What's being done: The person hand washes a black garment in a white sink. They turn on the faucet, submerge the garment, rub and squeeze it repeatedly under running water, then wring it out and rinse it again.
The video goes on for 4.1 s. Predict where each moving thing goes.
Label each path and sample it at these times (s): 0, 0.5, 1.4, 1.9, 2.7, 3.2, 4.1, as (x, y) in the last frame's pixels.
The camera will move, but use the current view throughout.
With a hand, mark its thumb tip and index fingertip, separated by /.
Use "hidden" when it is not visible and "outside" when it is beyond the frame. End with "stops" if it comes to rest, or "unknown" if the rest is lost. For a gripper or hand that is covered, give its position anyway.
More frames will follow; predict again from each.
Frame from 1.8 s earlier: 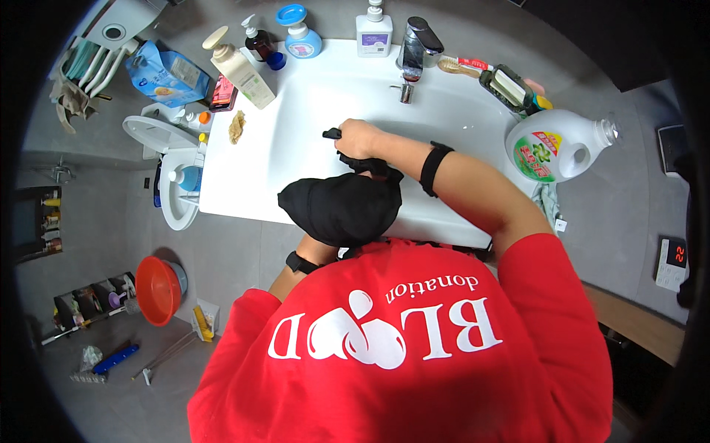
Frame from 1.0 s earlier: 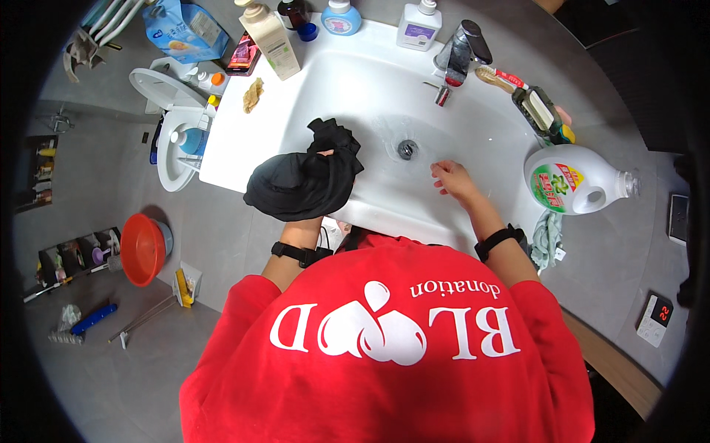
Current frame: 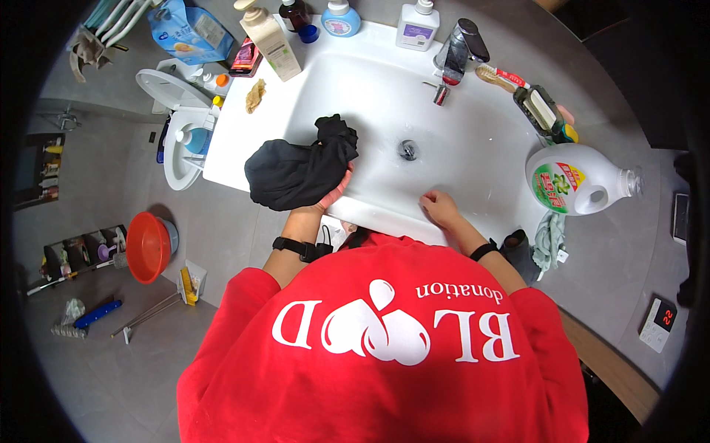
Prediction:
right hand: (420, 199)/(423, 200) (478, 81)/(494, 65) (494, 73)/(487, 72) (450, 104)/(417, 95) (419, 130)/(416, 141) (408, 157)/(414, 156) (414, 152)/(416, 151)

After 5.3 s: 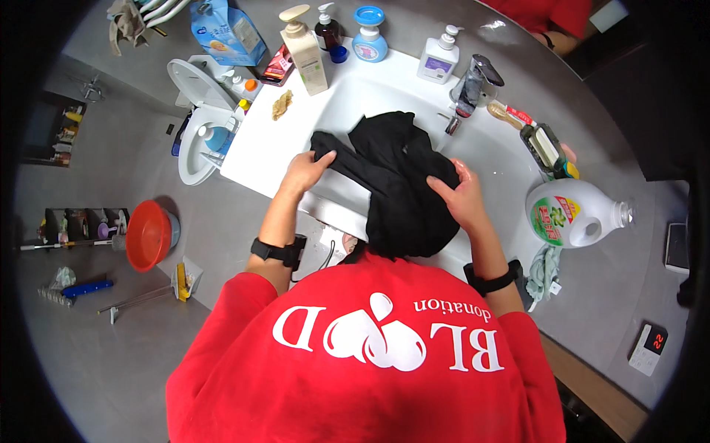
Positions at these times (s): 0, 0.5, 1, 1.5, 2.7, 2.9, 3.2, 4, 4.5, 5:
black garment: (402, 183) (398, 188) (398, 188) (397, 190) (452, 182) (417, 174) (419, 191) (414, 199) (439, 187) (496, 144)
left hand: (334, 151)/(325, 158) (278, 119)/(269, 107) (286, 113)/(269, 104) (270, 67)/(276, 52) (425, 207)/(417, 204) (416, 175)/(413, 190) (403, 206)/(409, 195) (383, 194)/(385, 183) (426, 113)/(429, 113) outside
right hand: (430, 179)/(436, 167) (429, 216)/(433, 204) (432, 220)/(437, 210) (433, 222)/(438, 212) (516, 169)/(521, 151) (441, 205)/(448, 185) (399, 243)/(397, 220) (445, 178)/(455, 174) (514, 179)/(515, 183) (635, 127)/(636, 128)

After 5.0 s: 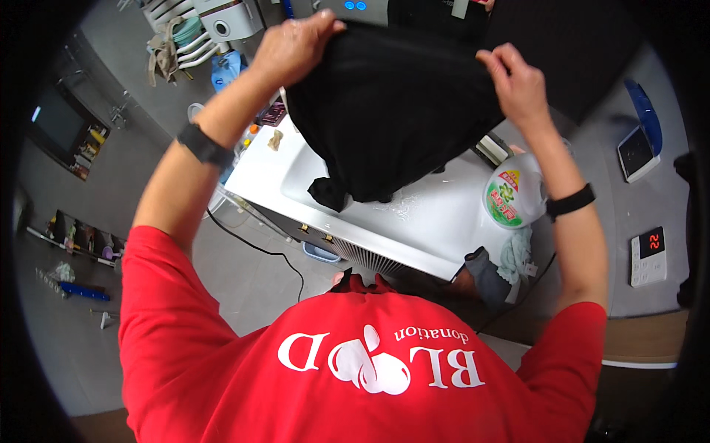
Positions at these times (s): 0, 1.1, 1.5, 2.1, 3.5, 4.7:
black garment: (388, 105) (376, 98) (382, 92) (362, 158) (377, 209) (378, 214)
left hand: (337, 29)/(328, 25) outside (343, 1)/outside (320, 136)/(321, 133) (379, 197)/(378, 189) (370, 207)/(378, 192)
right hand: (482, 54)/(492, 57) (485, 10)/(494, 16) (487, 11)/(492, 8) (440, 169)/(442, 162) (393, 199)/(394, 198) (391, 200)/(390, 189)

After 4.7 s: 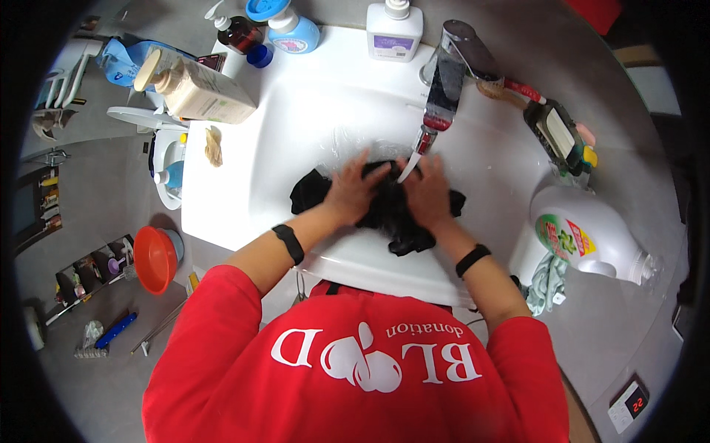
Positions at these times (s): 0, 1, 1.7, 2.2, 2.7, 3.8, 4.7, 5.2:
black garment: (386, 204) (380, 196) (380, 195) (389, 185) (383, 185) (387, 169) (403, 258) (461, 257)
left hand: (374, 192)/(383, 167) (369, 178)/(375, 167) (368, 194)/(374, 176) (374, 162)/(373, 153) (374, 167)/(372, 157) (372, 132)/(372, 146) (498, 254)/(492, 70) (565, 386)/(634, 311)
right hand: (403, 182)/(400, 164) (391, 178)/(395, 175) (390, 186)/(391, 169) (409, 159)/(414, 157) (399, 156)/(404, 156) (421, 132)/(419, 137) (577, 67)/(535, 19) (372, 229)/(431, 174)

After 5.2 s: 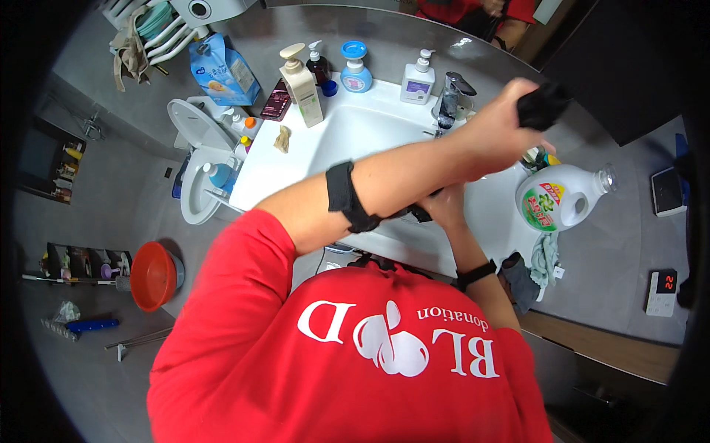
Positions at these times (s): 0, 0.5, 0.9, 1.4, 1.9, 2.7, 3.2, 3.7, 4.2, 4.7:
black garment: (472, 161) (509, 145) (435, 190) (425, 194) (428, 201) (423, 204) (419, 195) (434, 195) (418, 201) (414, 192)
left hand: (543, 142)/(541, 101) outside (376, 142)/(375, 138) (383, 178)/(356, 172) (388, 158)/(405, 169) (388, 171)/(387, 178) (371, 171)/(362, 178) (391, 158)/(403, 172) (384, 164)/(383, 176) (372, 164)/(356, 175)
right hand: (408, 190)/(444, 153) (532, 129)/(542, 97) (453, 189)/(459, 164) (412, 206)/(403, 195) (407, 223)/(397, 214) (412, 168)/(422, 172) (394, 194)/(395, 179) (380, 193)/(395, 169) (413, 165)/(416, 179) (400, 189)/(391, 173)

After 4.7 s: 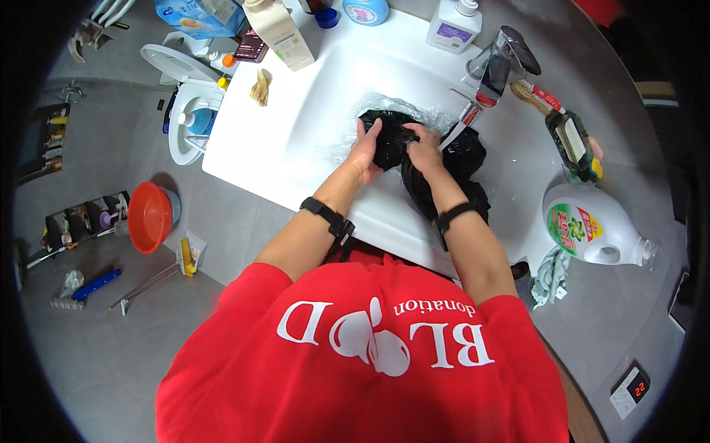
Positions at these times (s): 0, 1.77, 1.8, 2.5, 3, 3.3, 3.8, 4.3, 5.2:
black garment: (427, 157) (448, 181) (450, 181) (412, 154) (427, 176) (421, 168) (492, 175) (443, 162) (411, 152)
left hand: (379, 119)/(358, 123) (390, 130)/(408, 142) (390, 134)/(407, 144) (385, 174)/(372, 131) (407, 170)/(409, 144) (402, 179)/(397, 133) (458, 169)/(477, 123) (421, 179)/(456, 113) (397, 157)/(398, 120)
right hand: (410, 150)/(402, 128) (379, 169)/(386, 151) (388, 155)/(394, 143) (400, 164)/(410, 137) (417, 199)/(438, 146) (431, 188)/(443, 161) (511, 187)/(554, 136) (460, 184)/(472, 161) (429, 177)/(423, 148)

